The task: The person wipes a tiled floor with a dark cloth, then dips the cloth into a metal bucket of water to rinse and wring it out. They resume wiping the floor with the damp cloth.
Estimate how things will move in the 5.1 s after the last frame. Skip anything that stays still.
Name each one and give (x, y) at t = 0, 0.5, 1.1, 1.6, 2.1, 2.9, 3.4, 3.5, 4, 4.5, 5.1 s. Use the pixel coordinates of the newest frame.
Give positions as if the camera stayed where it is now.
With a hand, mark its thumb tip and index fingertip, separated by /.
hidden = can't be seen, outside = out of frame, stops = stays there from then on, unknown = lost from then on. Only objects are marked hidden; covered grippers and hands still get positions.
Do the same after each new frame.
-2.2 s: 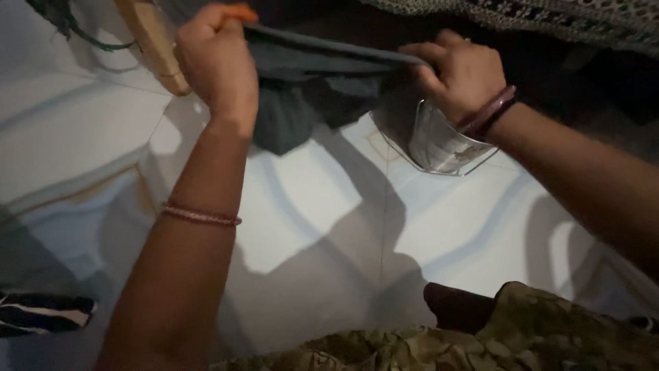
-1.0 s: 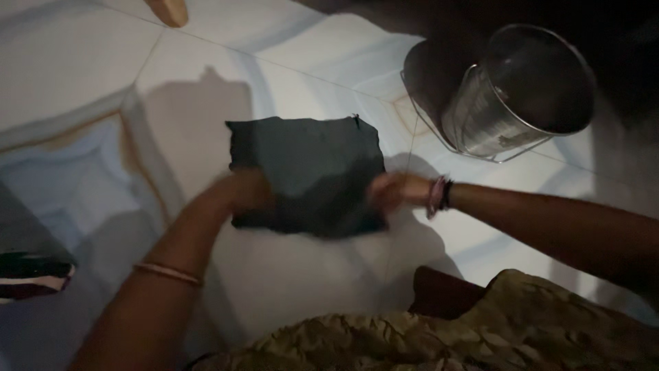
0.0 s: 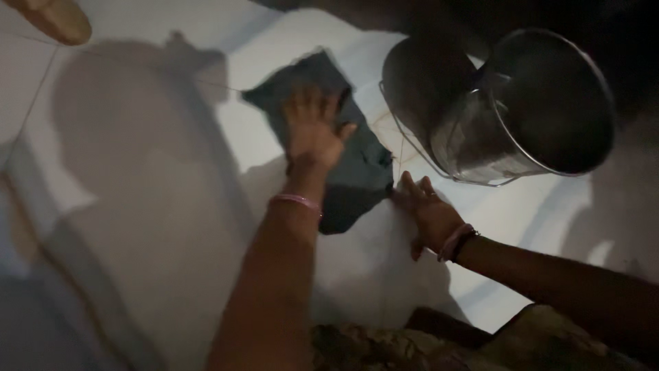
dark green cloth: (324, 139) (331, 205) (330, 217) (327, 206) (347, 195) (319, 213) (327, 198) (308, 193) (345, 118) (274, 47) (319, 86)
left hand: (351, 126)/(325, 92) (366, 202)/(350, 165) (358, 258)/(360, 245) (350, 229)/(358, 208) (391, 207)/(387, 176) (267, 186)/(272, 163) (365, 197)/(325, 168) (346, 194)/(311, 163) (373, 130)/(355, 101) (318, 58)/(296, 18) (347, 98)/(337, 68)
right hand: (418, 260)/(392, 188) (422, 259)/(391, 188) (409, 250)/(388, 194) (415, 261)/(394, 196) (423, 262)/(399, 192) (373, 240)/(367, 224) (401, 218)/(410, 185) (402, 219)/(403, 166) (407, 228)/(395, 159) (404, 228)/(387, 149) (382, 195)/(375, 135)

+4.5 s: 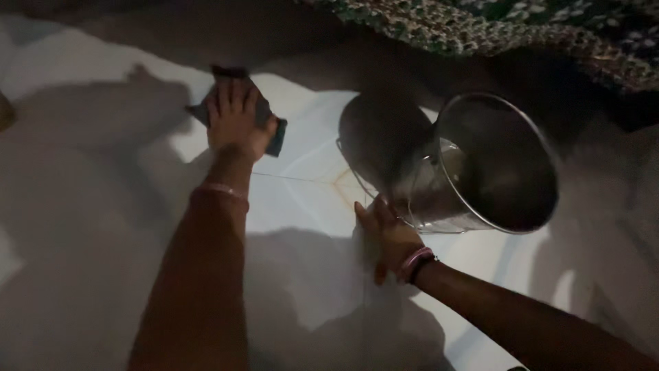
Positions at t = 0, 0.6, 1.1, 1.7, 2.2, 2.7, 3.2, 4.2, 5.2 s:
dark green cloth: (239, 113) (286, 146) (180, 124) (179, 109) (308, 121) (104, 95) (264, 121) (245, 141) (297, 204)
left hand: (283, 121)/(259, 86) (314, 156)/(304, 128) (216, 124)/(188, 99) (211, 113)/(198, 95) (329, 136)/(328, 114) (151, 94)/(140, 80) (288, 134)/(288, 114) (271, 156)/(265, 131) (318, 209)/(316, 182)
right hand: (383, 286)/(359, 205) (357, 254)/(345, 192) (287, 190)/(314, 158) (297, 183)/(324, 156) (300, 181)/(321, 157) (300, 178)/(323, 153) (302, 181)/(325, 156) (303, 179)/(328, 152) (325, 195)/(329, 177)

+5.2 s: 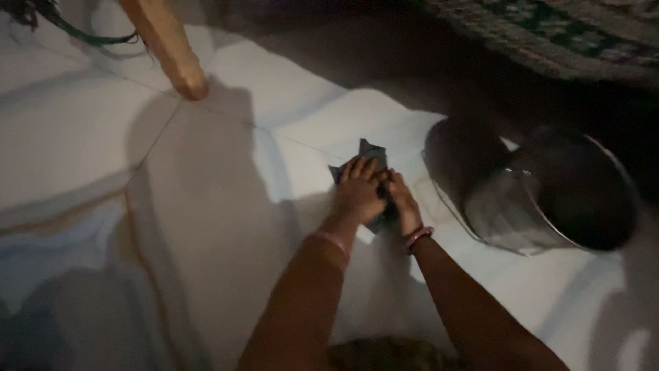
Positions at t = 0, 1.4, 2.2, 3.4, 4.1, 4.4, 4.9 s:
dark green cloth: (366, 183) (406, 192) (354, 205) (430, 201) (365, 215) (417, 231) (341, 267)
left hand: (386, 190)/(386, 167) (255, 221)/(251, 193) (256, 223)/(251, 197) (262, 222)/(256, 196) (248, 217)/(243, 189) (251, 220)/(248, 195) (315, 240)/(313, 220)
right hand: (392, 179)/(395, 167) (402, 216)/(401, 187) (358, 229)/(353, 201) (417, 217)/(427, 192) (357, 251)/(361, 218) (398, 254)/(404, 235) (368, 241)/(364, 229)

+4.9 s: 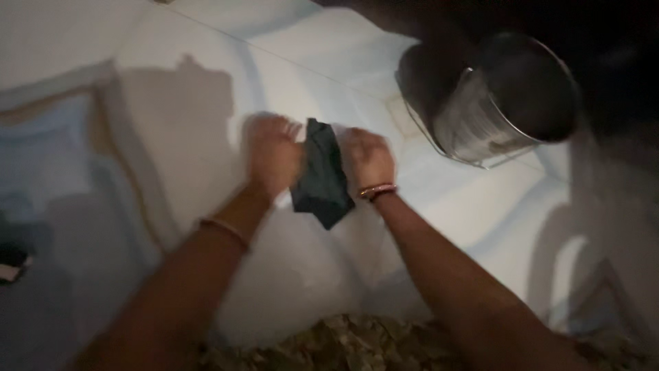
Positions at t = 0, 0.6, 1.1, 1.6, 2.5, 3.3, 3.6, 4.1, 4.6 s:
dark green cloth: (321, 175) (166, 137) (294, 94) (184, 21) (180, 34) (291, 109) (95, 50) (297, 113) (111, 38)
left hand: (295, 149)/(293, 130) (211, 122)/(173, 97) (322, 87)/(303, 61) (226, 34)/(214, 6) (220, 38)/(206, 10) (310, 109)/(299, 75) (139, 46)/(95, 8) (325, 120)/(310, 88) (156, 47)/(126, 14)
right hand: (347, 151)/(344, 142) (343, 134)/(352, 115) (342, 124)/(348, 105) (335, 113)/(353, 103) (341, 121)/(353, 106) (342, 121)/(352, 102) (341, 119)/(351, 101) (344, 122)/(353, 102) (343, 115)/(356, 97)

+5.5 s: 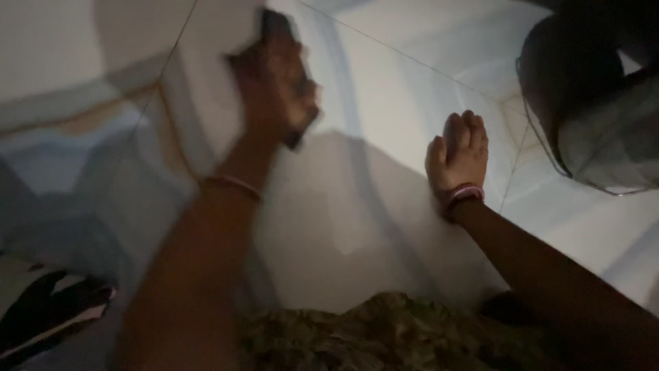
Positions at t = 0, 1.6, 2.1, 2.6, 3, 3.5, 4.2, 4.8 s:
dark green cloth: (275, 77) (138, 99) (378, 207) (212, 209) (375, 221) (176, 251) (243, 205) (215, 180)
left hand: (313, 85)/(297, 46) (185, 90)/(174, 71) (417, 219)/(403, 179) (241, 204)/(215, 175) (406, 234)/(390, 198) (199, 245)/(152, 226) (266, 195)/(235, 170) (248, 184)/(231, 147)
right hand: (437, 140)/(457, 115) (428, 136)/(447, 108) (429, 150)/(423, 137) (401, 190)/(429, 162) (401, 207)/(421, 140) (405, 224)/(430, 153) (410, 230)/(432, 150) (410, 226)/(425, 155)

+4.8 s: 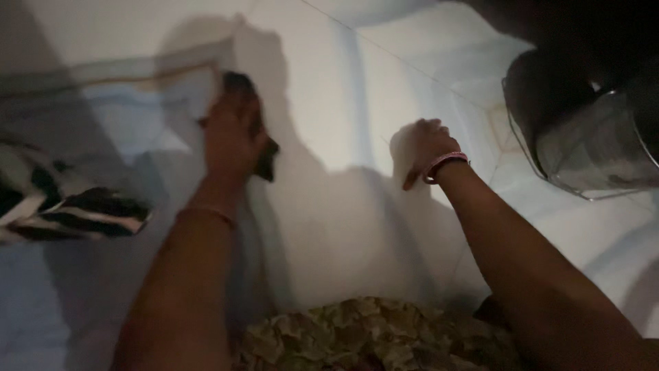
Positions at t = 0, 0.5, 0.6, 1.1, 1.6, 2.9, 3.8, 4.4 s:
dark green cloth: (240, 126) (447, 133) (484, 134) (426, 87) (506, 214) (462, 149) (340, 164) (377, 200)
right hand: (405, 190)/(423, 132) (413, 211)/(476, 169) (436, 240)/(505, 204) (461, 285)/(524, 252) (465, 288)/(526, 250) (467, 286)/(526, 239) (490, 311)/(497, 256) (481, 311)/(497, 250)

